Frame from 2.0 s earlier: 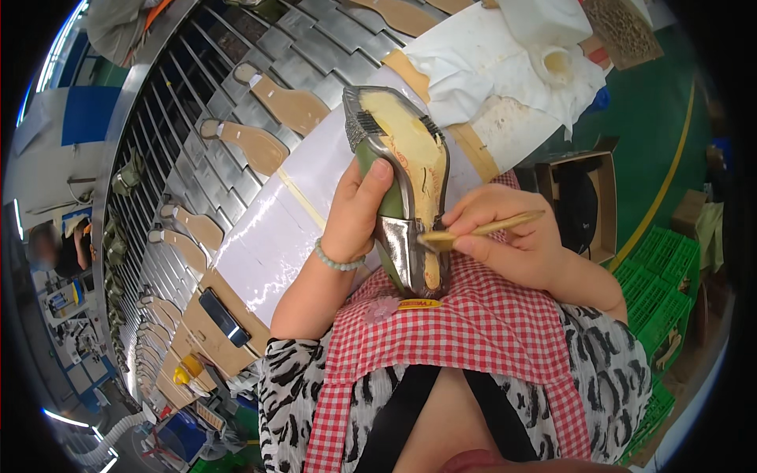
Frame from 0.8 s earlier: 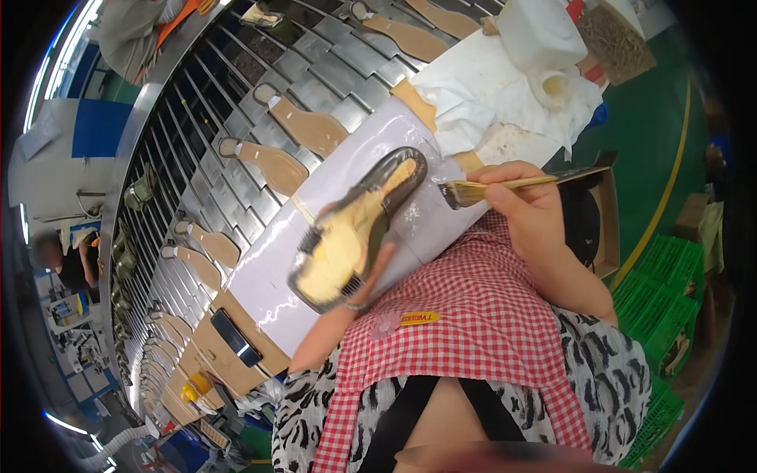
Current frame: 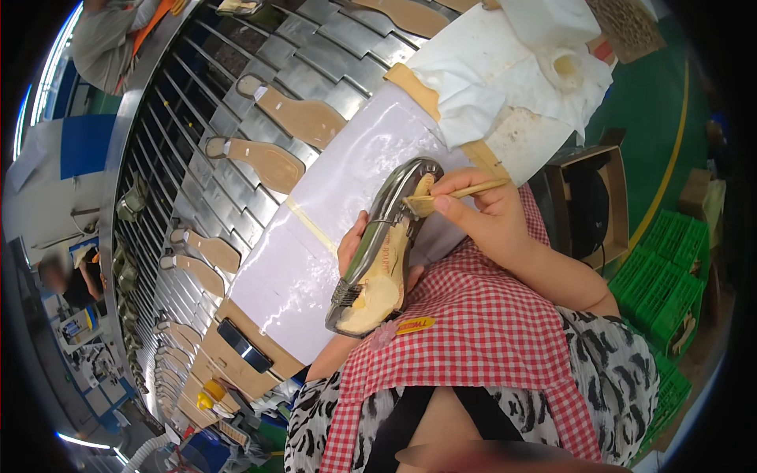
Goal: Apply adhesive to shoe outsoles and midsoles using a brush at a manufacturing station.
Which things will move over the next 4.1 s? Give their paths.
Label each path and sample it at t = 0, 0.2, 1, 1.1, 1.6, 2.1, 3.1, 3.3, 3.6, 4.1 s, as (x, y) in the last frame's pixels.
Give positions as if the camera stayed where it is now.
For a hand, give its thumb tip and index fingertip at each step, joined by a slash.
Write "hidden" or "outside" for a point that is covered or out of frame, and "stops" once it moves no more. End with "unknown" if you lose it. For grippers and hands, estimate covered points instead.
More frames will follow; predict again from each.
wooden-handled glue brush: (455, 195) (459, 191) (502, 174) (491, 188) (464, 202) (524, 168) (413, 174) (376, 182) (407, 132) (504, 127)
metallic sandal on green last: (384, 248) (383, 247) (337, 197) (344, 197) (349, 202) (327, 201) (299, 169) (310, 172) (323, 171) (250, 166)
left hand: (421, 270)/(366, 217) (421, 272)/(365, 214) (293, 199)/(305, 174) (308, 192)/(315, 168) (334, 212)/(329, 175) (269, 203)/(297, 163) (243, 163)/(265, 131) (261, 163)/(283, 132) (270, 161)/(293, 133) (168, 157)/(212, 113)
right hand: (440, 208)/(436, 200) (446, 198)/(444, 190) (487, 182)/(469, 170) (476, 195)/(460, 185) (427, 263)/(441, 227) (473, 206)/(488, 177) (386, 234)/(384, 210) (356, 256)/(352, 214) (357, 203)/(366, 153) (482, 142)/(466, 102)

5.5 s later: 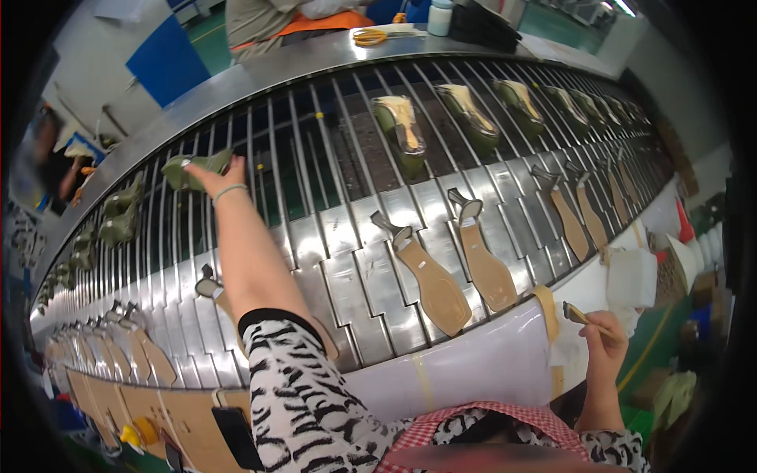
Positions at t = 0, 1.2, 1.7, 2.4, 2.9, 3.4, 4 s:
wooden-handled glue brush: (589, 322) (618, 320) (619, 323) (610, 319) (584, 413) (559, 439) (561, 436)
metallic sandal on green last: (195, 169) (481, 412) (439, 405) (524, 418) (507, 412) (518, 415) (520, 417)
left hand: (193, 164)/(222, 159) (453, 400)/(471, 346) (424, 405)/(405, 364) (508, 407)/(499, 368) (492, 398)/(487, 378) (501, 403)/(502, 393) (503, 405)/(504, 392)
right hand: (590, 328)/(591, 319) (621, 325)/(624, 321) (617, 329)/(618, 324) (619, 318)/(613, 323) (592, 411)/(589, 405) (552, 443)/(554, 439) (555, 439)/(558, 436)

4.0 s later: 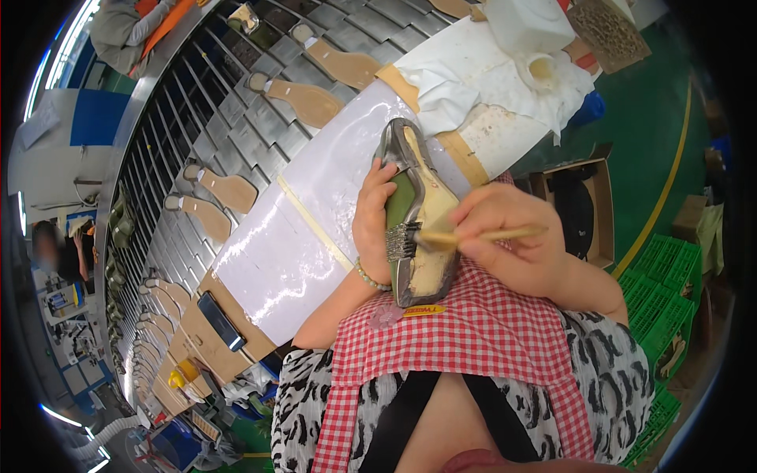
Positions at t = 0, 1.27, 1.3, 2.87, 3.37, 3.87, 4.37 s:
wooden-handled glue brush: (478, 236) (476, 198) (477, 193) (579, 93) (619, 96) (455, 237) (457, 254)
metallic sandal on green last: (415, 213) (402, 206) (403, 208) (335, 197) (372, 190) (396, 204) (398, 208)
left hand: (415, 206)/(390, 185) (402, 280)/(429, 204) (404, 280)/(429, 202) (268, 203)/(357, 166) (318, 168)/(387, 160) (366, 187)/(399, 175) (373, 193)/(403, 180)
right hand: (468, 243)/(466, 237) (455, 216)/(454, 203) (454, 213)/(453, 201) (583, 85)/(580, 93) (638, 110)/(629, 98) (444, 253)/(439, 239) (444, 265)/(441, 254)

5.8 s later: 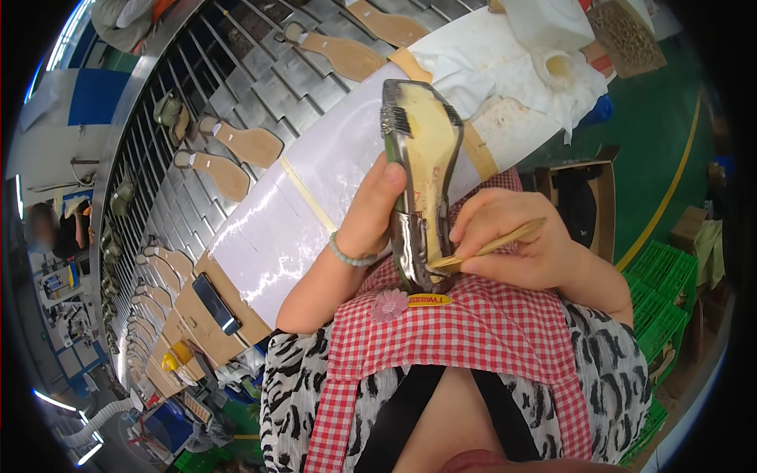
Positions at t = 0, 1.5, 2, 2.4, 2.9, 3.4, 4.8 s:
wooden-handled glue brush: (485, 248) (487, 164) (470, 189) (524, 146) (536, 147) (525, 137) (433, 76)
metallic sandal on green last: (420, 186) (380, 212) (381, 209) (344, 169) (359, 142) (335, 132) (358, 83)
left hand: (394, 164)/(423, 153) (425, 245)/(352, 178) (428, 242)/(356, 176) (309, 191)/(321, 153) (307, 127)/(350, 109) (269, 107)/(323, 92) (317, 51)/(341, 38)
right hand: (473, 263)/(473, 252) (469, 166)/(470, 157) (453, 195)/(453, 186) (510, 154)/(507, 138) (530, 152)/(527, 136) (516, 141)/(516, 127) (373, 200)/(376, 56)

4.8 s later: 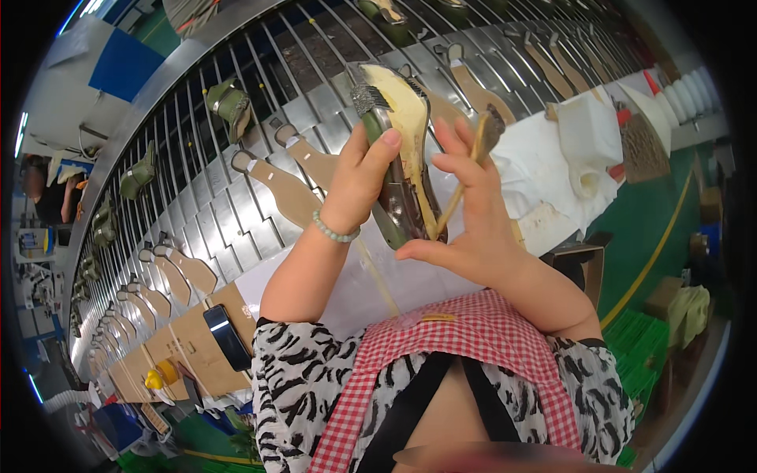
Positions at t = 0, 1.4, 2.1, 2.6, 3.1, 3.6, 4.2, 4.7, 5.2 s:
wooden-handled glue brush: (468, 171) (535, 190) (541, 191) (609, 212) (588, 184) (580, 185) (585, 191) (603, 197) (599, 202)
metallic sandal on green last: (397, 154) (281, 48) (308, 53) stops
metallic sandal on green last: (228, 105) (228, 105) (231, 98) (267, 178) (353, 251) (377, 205) (426, 256) (424, 268) (430, 279)
left hand: (395, 130)/(402, 120) (272, 36)/(269, 31) (250, 122)/(225, 97) (195, 138)/(217, 127) (356, 260)/(350, 228) (377, 216)/(365, 185) (445, 274)/(423, 202) (447, 269)/(414, 216) (452, 282)/(417, 230)
right hand: (410, 243)/(442, 153) (508, 209)/(518, 203) (515, 208)/(523, 201) (612, 214)/(608, 206) (589, 187)/(593, 181) (580, 188)/(581, 183) (593, 190)/(585, 195) (607, 194)/(603, 193) (603, 200)/(598, 198)

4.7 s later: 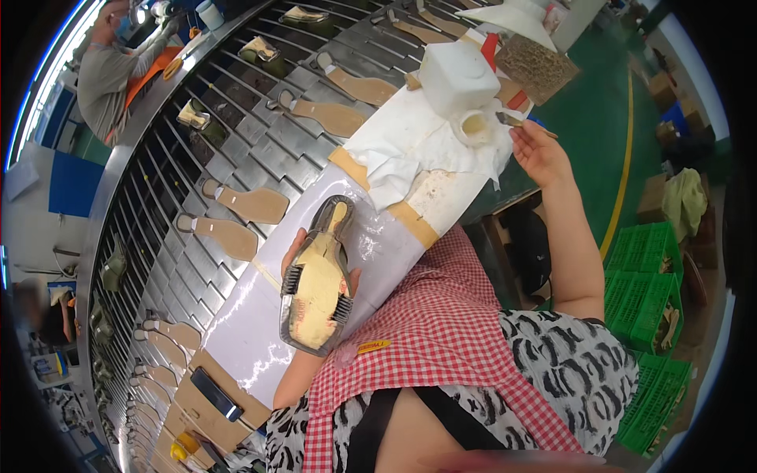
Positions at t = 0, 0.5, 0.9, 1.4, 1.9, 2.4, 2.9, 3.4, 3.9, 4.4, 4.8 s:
wooden-handled glue brush: (524, 125) (521, 133) (434, 229) (400, 263) (391, 290) (400, 203) (392, 263) (398, 251) (398, 272) (402, 265) (446, 197)
metallic sandal on green last: (318, 278) (332, 288) (346, 272) (350, 276) (344, 274) (314, 268) (342, 274) (351, 278) (352, 279) (353, 283) (351, 276)
left hand: (360, 269)/(300, 232) (374, 280)/(313, 244) (380, 266)/(323, 228) (385, 275)/(331, 246) (376, 274)/(326, 244) (327, 282)/(327, 236) (364, 306)/(362, 257) (368, 314)/(372, 263) (368, 315)/(372, 261) (368, 319)/(374, 270) (356, 311)/(363, 267)
right hand: (526, 121)/(523, 121) (524, 128)/(519, 129) (434, 240)/(423, 226) (394, 273)/(386, 265) (385, 294)/(377, 291) (408, 200)/(398, 192) (385, 274)/(378, 266) (388, 271)/(382, 262) (382, 279)/(381, 268) (391, 286)/(388, 274) (444, 211)/(437, 198)

